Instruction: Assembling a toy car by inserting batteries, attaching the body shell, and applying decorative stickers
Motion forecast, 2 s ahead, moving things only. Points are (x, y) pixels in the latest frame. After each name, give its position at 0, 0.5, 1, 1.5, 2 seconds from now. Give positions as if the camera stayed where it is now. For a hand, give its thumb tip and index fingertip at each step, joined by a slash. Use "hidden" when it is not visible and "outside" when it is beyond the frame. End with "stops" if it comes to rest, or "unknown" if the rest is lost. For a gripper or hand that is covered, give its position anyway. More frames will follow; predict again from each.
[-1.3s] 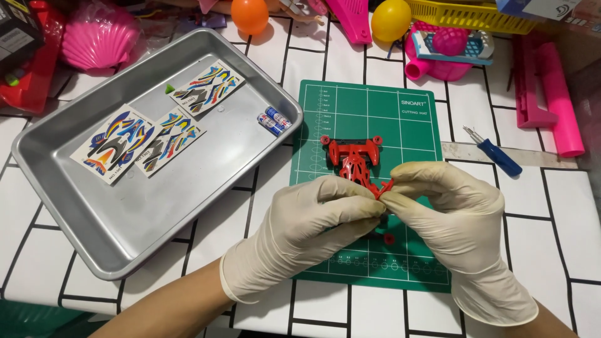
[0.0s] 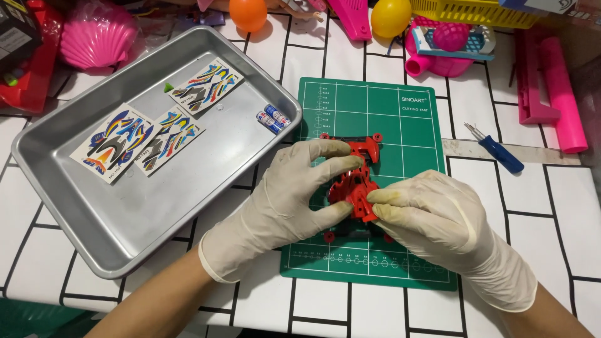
left hand: (353, 202)/(361, 160) (360, 222)/(361, 171) (359, 219)/(361, 177) (352, 212)/(360, 173) (354, 212)/(359, 173)
right hand: (369, 215)/(375, 210) (363, 213)/(370, 213) (357, 214)/(364, 213) stops

